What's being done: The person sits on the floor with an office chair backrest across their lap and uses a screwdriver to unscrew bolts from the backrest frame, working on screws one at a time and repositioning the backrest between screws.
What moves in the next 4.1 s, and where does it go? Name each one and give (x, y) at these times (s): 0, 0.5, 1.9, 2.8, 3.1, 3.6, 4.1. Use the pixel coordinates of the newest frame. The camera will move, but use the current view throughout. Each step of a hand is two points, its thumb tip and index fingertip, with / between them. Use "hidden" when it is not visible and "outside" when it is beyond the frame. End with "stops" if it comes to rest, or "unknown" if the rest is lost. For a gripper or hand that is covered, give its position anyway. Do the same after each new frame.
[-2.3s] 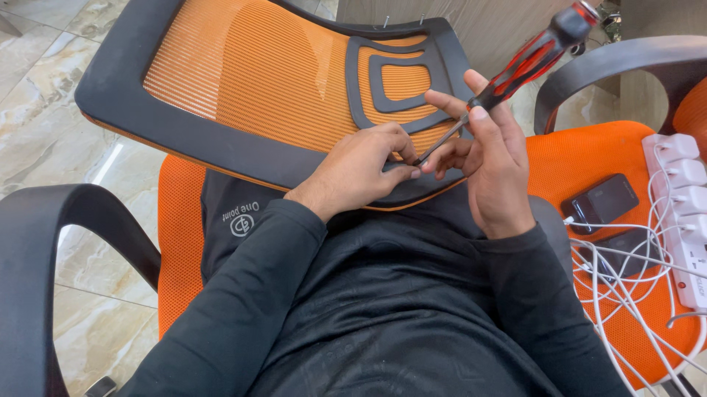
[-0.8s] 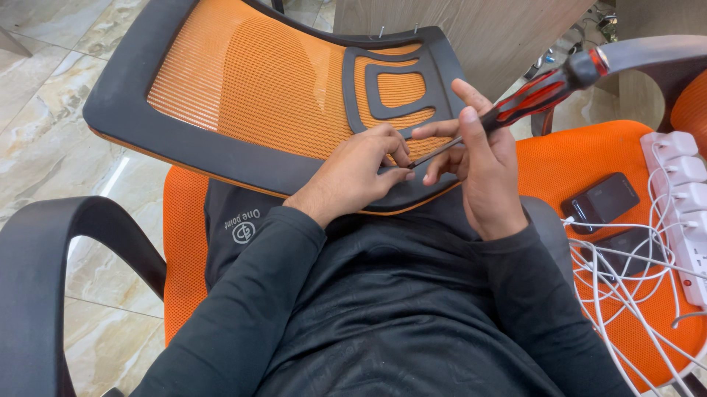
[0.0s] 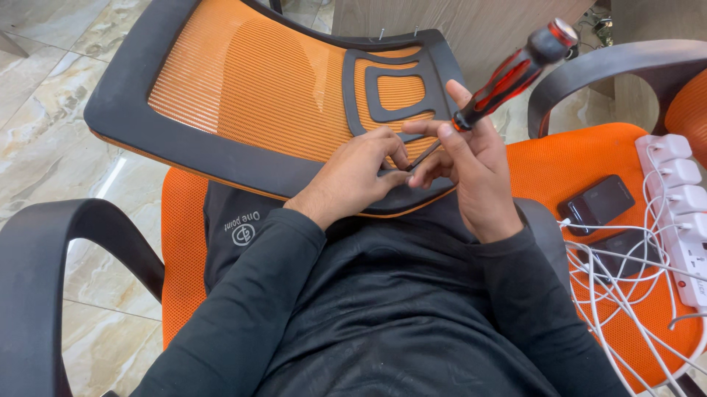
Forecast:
red and black screwdriver: (493, 95) (502, 104) (499, 93) (488, 90) (493, 92) (536, 120) (585, 117)
left hand: (405, 175)/(401, 166) (407, 176)/(402, 168) (413, 181)/(403, 170) (411, 177)/(402, 166) (412, 178)/(404, 168) (410, 180)/(406, 174) (420, 189)/(414, 150)
right hand: (449, 127)/(453, 81) (460, 120)/(463, 78) (473, 118)/(459, 82) (469, 117)/(456, 81) (464, 116)/(463, 75) (511, 100)/(484, 85) (579, 90)/(540, 86)

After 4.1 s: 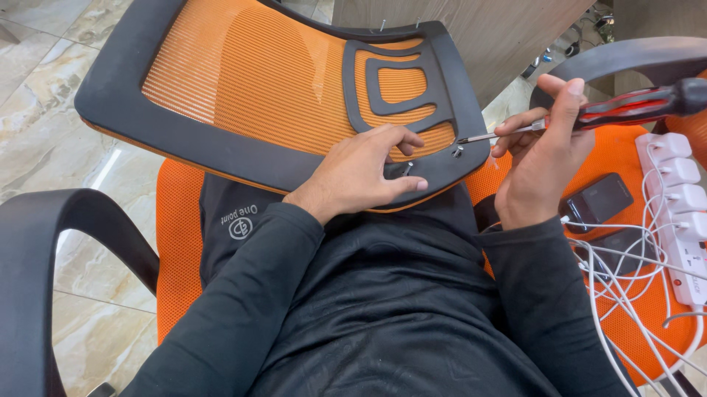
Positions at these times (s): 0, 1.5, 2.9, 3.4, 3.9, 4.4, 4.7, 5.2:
red and black screwdriver: (588, 116) (561, 114) (525, 68) (532, 74) (527, 66) (530, 69) (516, 65) (528, 69)
orange mesh chair backrest: (281, 86) (258, 79) (251, 80) (249, 80) (253, 75) (255, 79) (253, 80) (249, 81)
small metal screw: (458, 151) (435, 150) stops
left hand: (420, 186)/(414, 146) (445, 164)/(430, 153) (441, 163)/(428, 156) (442, 163)/(427, 153) stops
right hand: (583, 88)/(544, 83) (547, 94)/(507, 87) (503, 71)/(467, 72) (514, 77)/(466, 71) (518, 74)/(470, 64) (520, 78)/(492, 51) (509, 79)/(479, 55) (515, 76)/(487, 48)

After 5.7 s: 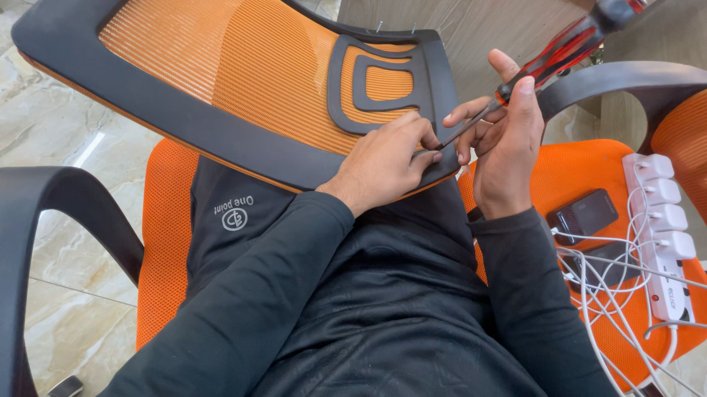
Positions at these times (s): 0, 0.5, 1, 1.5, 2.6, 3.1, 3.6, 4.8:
red and black screwdriver: (536, 71) (535, 76) (536, 75) (537, 73) (547, 86) (541, 77) (540, 75) (543, 80)
right hand: (536, 82)/(491, 55) (523, 82)/(482, 71) (521, 83)/(484, 66) (528, 82)/(485, 67) (543, 84)/(504, 55) (527, 82)/(501, 54) (526, 84)/(489, 62) (541, 84)/(489, 62)

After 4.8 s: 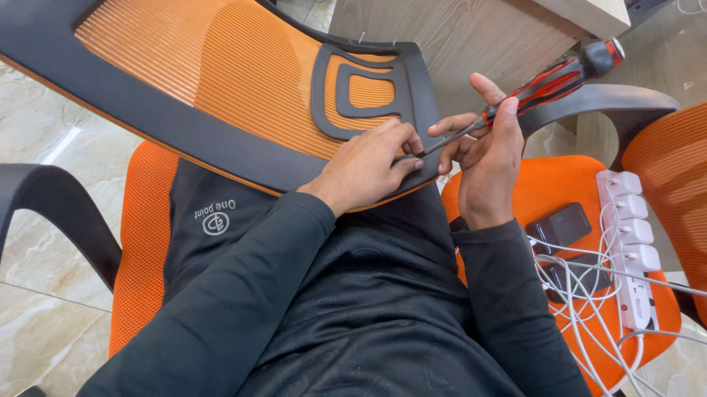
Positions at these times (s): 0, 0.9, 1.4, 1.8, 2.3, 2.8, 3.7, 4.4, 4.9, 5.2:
red and black screwdriver: (523, 99) (517, 99) (513, 93) (511, 94) (514, 85) (512, 80) (521, 89) (544, 105) (564, 111) (535, 123)
left hand: (422, 165)/(415, 153) (419, 168)/(413, 154) (421, 165)/(414, 155) (419, 166)/(412, 157) (424, 164)/(416, 156) (422, 167)/(415, 157) (424, 166)/(414, 151) (434, 174)/(416, 145) (413, 187)/(409, 139) (366, 177)/(362, 151)
right hand: (521, 103)/(474, 79) (506, 103)/(466, 81) (492, 100)/(471, 76) (487, 100)/(469, 74) (490, 98)/(467, 74) (497, 99)/(474, 73) (512, 99)/(479, 73) (535, 96)/(504, 84) (553, 103)/(519, 83) (522, 110)/(501, 73)

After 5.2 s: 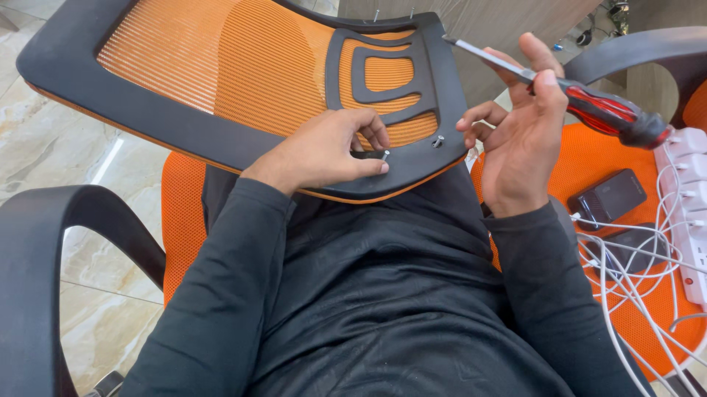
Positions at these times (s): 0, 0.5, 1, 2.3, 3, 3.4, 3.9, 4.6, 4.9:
red and black screwdriver: (569, 94) (510, 93) (499, 99) (483, 83) (474, 74) (470, 77) (485, 91) (473, 79) (460, 71)
left hand: (387, 170)/(382, 144) (393, 176)/(382, 160) (393, 178)/(378, 160) (393, 170)/(384, 155) (396, 165)/(392, 151) (393, 169)/(386, 156) (396, 171)/(395, 156) (388, 165)/(391, 152) (392, 167)/(397, 151)
right hand: (552, 81)/(526, 43) (478, 96)/(453, 79) (468, 100)/(441, 86) (444, 92)/(424, 80) (444, 77)/(407, 86) (444, 88)/(392, 109) (456, 80)/(416, 75) (449, 88)/(425, 66) (455, 86)/(424, 58)

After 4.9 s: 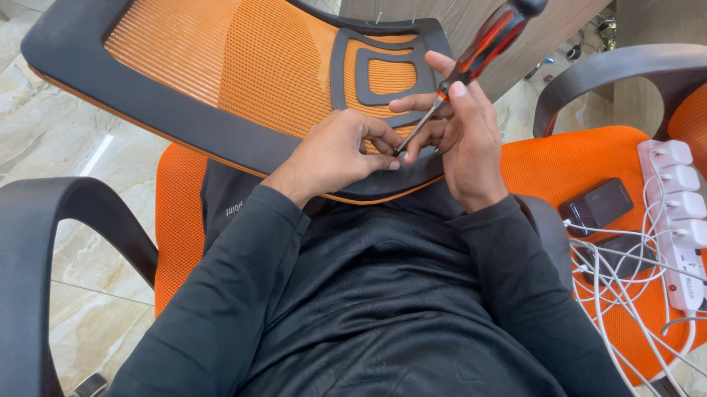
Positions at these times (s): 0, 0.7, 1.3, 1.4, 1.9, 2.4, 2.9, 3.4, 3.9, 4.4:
red and black screwdriver: (468, 68) (479, 74) (475, 79) (476, 77) (481, 80) (477, 78) (490, 90) (501, 107) (486, 105) (483, 104)
right hand: (463, 83)/(432, 55) (476, 78)/(423, 63) (453, 89)/(423, 67) (452, 88)/(424, 66) (475, 81)/(443, 45) (470, 85)/(438, 49) (448, 86)/(428, 62) (521, 66)/(454, 54) (515, 70)/(442, 69) (512, 71)/(437, 71)

